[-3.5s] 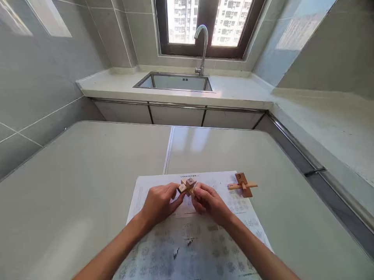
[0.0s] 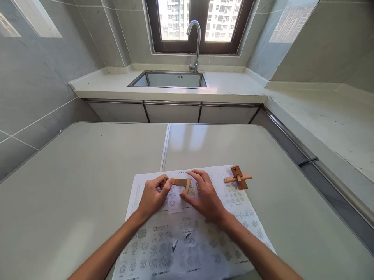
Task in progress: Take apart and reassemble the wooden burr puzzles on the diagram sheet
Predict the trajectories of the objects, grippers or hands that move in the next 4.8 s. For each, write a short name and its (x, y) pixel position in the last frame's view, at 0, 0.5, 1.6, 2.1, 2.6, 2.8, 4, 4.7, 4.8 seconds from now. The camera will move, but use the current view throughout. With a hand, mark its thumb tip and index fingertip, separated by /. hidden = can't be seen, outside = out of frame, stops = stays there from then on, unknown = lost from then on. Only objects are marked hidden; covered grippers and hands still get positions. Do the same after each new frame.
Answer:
light wooden notched bar: (179, 182) (180, 185) (182, 179) (178, 180) (180, 186) (180, 186) (176, 193) (170, 193) (167, 191)
light wooden notched bar: (186, 187) (180, 195) (182, 192) (187, 188) (187, 188) (187, 188) (179, 191) (174, 190) (170, 188)
light wooden notched bar: hidden hidden hidden (196, 181) (197, 184) (199, 190) (184, 188) (179, 188) (174, 185)
left hand: (170, 180)/(165, 192) (175, 182)/(167, 195) (175, 181)/(169, 194) (175, 183)/(166, 193) (179, 189)/(171, 195) (180, 192)/(172, 197) (185, 195)/(184, 183) (183, 192)/(180, 185) (178, 187)/(176, 183)
right hand: (183, 193)/(186, 173) (187, 195)/(183, 197) (188, 193)/(185, 192) (197, 179)/(202, 183) (200, 179)/(201, 178) (198, 179)/(199, 186) (189, 189)/(183, 184) (193, 189)/(184, 183) (193, 188)/(186, 184)

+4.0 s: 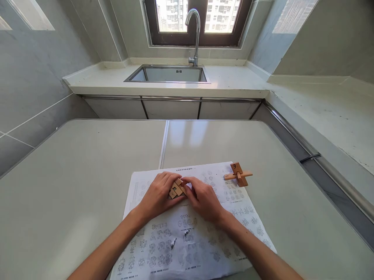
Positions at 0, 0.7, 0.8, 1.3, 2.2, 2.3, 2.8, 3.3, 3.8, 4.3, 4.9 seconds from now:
light wooden notched bar: (174, 192) (168, 191) (164, 189) (152, 179) (142, 173) stops
light wooden notched bar: (177, 189) (172, 188) (168, 186) (155, 176) (147, 173) stops
light wooden notched bar: (182, 186) (177, 186) (172, 183) (158, 174) (153, 171) stops
brown wooden slotted plate: (239, 174) (239, 174) (239, 174) (239, 174) (239, 174) (239, 174) (239, 174) (239, 174) (235, 171) (195, 184) (184, 184)
brown wooden notched plate: (239, 176) (239, 176) (239, 176) (239, 176) (239, 176) (239, 176) (239, 176) (239, 176) (235, 174) (194, 190) (180, 188)
brown wooden notched plate: (238, 176) (238, 176) (238, 176) (238, 176) (238, 176) (238, 176) (238, 176) (238, 176) (234, 174) (193, 188) (184, 189)
left hand: (184, 193)/(182, 181) (181, 190)/(178, 183) (176, 185)/(174, 181) (162, 178)/(160, 173) (184, 229)/(188, 205) (184, 223)/(187, 201) (182, 213)/(188, 196) (181, 213)/(186, 199) (180, 213)/(186, 200) (183, 211)/(182, 177) (187, 211)/(181, 178)
right hand: (188, 187)/(181, 182) (191, 187)/(182, 181) (192, 186)/(184, 182) (189, 189)/(182, 188) (212, 219)/(208, 221) (212, 219)/(208, 222) (219, 211)/(214, 213) (245, 197)/(240, 193) (235, 181)/(238, 181) (200, 194)/(208, 203) (190, 183)/(189, 184)

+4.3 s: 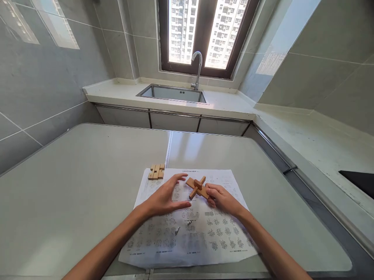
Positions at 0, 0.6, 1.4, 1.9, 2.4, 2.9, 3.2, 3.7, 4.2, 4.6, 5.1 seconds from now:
brown wooden slotted plate: (198, 184) (188, 184) (188, 186) (188, 187) (189, 185) (185, 179) (184, 176) (187, 180) stops
brown wooden notched plate: (198, 188) (185, 186) (188, 186) (188, 186) (190, 184) (200, 170) (198, 184) (195, 181) stops
brown wooden notched plate: (197, 188) (188, 188) (188, 192) (189, 192) (189, 194) (186, 189) (181, 181) (186, 187) (189, 195) stops
left hand: (189, 205)/(188, 177) (193, 206)/(187, 178) (194, 210)/(188, 180) (192, 209)/(188, 181) (192, 207)/(189, 180) (191, 198)/(186, 174) (184, 184)/(189, 174) (191, 192)/(192, 178) (194, 204)/(194, 186) (193, 207)/(194, 185) (193, 209)/(195, 181)
right hand: (204, 190)/(211, 199) (195, 181)/(194, 184) (193, 189)/(193, 184) (193, 189)/(193, 183) (194, 187)/(194, 183) (204, 174)/(205, 171) (203, 176)/(202, 182) (194, 193)/(196, 171) (193, 193)/(187, 181) stops

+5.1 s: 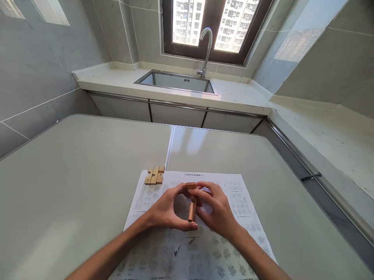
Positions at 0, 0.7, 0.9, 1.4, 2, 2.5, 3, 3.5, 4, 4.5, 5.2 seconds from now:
brown wooden slotted plate: (192, 191) (198, 187) (199, 184) (212, 181) (202, 187) (200, 190) (198, 194) (180, 177) (178, 176) (173, 178) (173, 178)
brown wooden notched plate: (200, 194) (200, 194) (200, 194) (200, 194) (200, 194) (200, 209) (198, 204) (184, 183) (182, 182) (178, 184) (178, 184)
brown wooden notched plate: (192, 210) (192, 204) (189, 200) (206, 211) (200, 217) (198, 220) (196, 216) (185, 192) (183, 191) stops
left hand: (197, 232)/(200, 193) (201, 220)/(203, 196) (197, 203)/(199, 207) (200, 217)/(195, 228) (197, 215)/(189, 219) (198, 224)/(200, 210) (197, 220)/(201, 199) (186, 195)/(187, 178) (185, 192)/(181, 175) (194, 217)/(198, 222) (192, 217)/(194, 224)
right hand: (196, 201)/(190, 192) (204, 195)/(196, 186) (206, 194)/(196, 184) (215, 185)/(210, 176) (205, 186)/(202, 185) (201, 192)/(196, 190) (208, 185)/(207, 179) (209, 186)/(207, 180) (209, 187)/(206, 181) (209, 186)/(205, 183) (208, 186)/(205, 185)

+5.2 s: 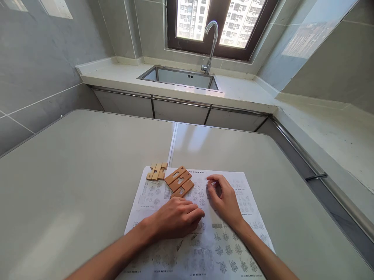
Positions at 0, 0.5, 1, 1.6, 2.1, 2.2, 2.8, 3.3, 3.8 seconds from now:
left hand: (194, 213)/(196, 220) (194, 214)/(197, 220) (194, 214)/(196, 220) (194, 214)/(196, 220) (194, 213)/(196, 220) (194, 214)/(197, 220) (194, 214)/(197, 220) (185, 191)/(189, 194) (169, 169)/(169, 163)

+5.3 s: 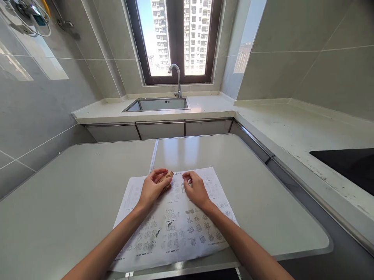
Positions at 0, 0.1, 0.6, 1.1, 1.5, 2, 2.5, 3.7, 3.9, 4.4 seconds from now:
light wooden notched bar: hidden hidden (178, 193) (174, 192) (171, 188) (171, 188) (171, 188) (165, 187) (165, 183) (172, 185)
light wooden notched bar: (167, 177) (172, 179) (181, 195) (177, 191) (175, 190) (175, 190) (175, 190) (175, 190) (175, 190) hidden
light wooden notched bar: hidden hidden (183, 196) (180, 193) (178, 194) (178, 194) (178, 194) (182, 179) (184, 176) (182, 186)
brown wooden notched plate: (157, 187) (157, 187) (157, 187) (157, 187) (158, 185) (158, 183) hidden hidden hidden (146, 185)
left hand: (172, 177)/(167, 172) (178, 181)/(174, 175) (184, 197)/(188, 188) (182, 195)/(183, 182) (166, 181)/(170, 173) (163, 182)/(165, 177) (161, 183)/(163, 180) (162, 194)/(164, 191) (163, 191)/(163, 188) (167, 187)/(177, 193)
right hand: (187, 180)/(183, 178) (188, 178)/(184, 177) (189, 176)/(186, 176) (185, 179)/(181, 179) (182, 179)/(180, 180) (182, 180)/(180, 181) (182, 184)/(181, 183) (183, 180)/(183, 181) (183, 178)/(184, 180) (179, 186)/(182, 193)

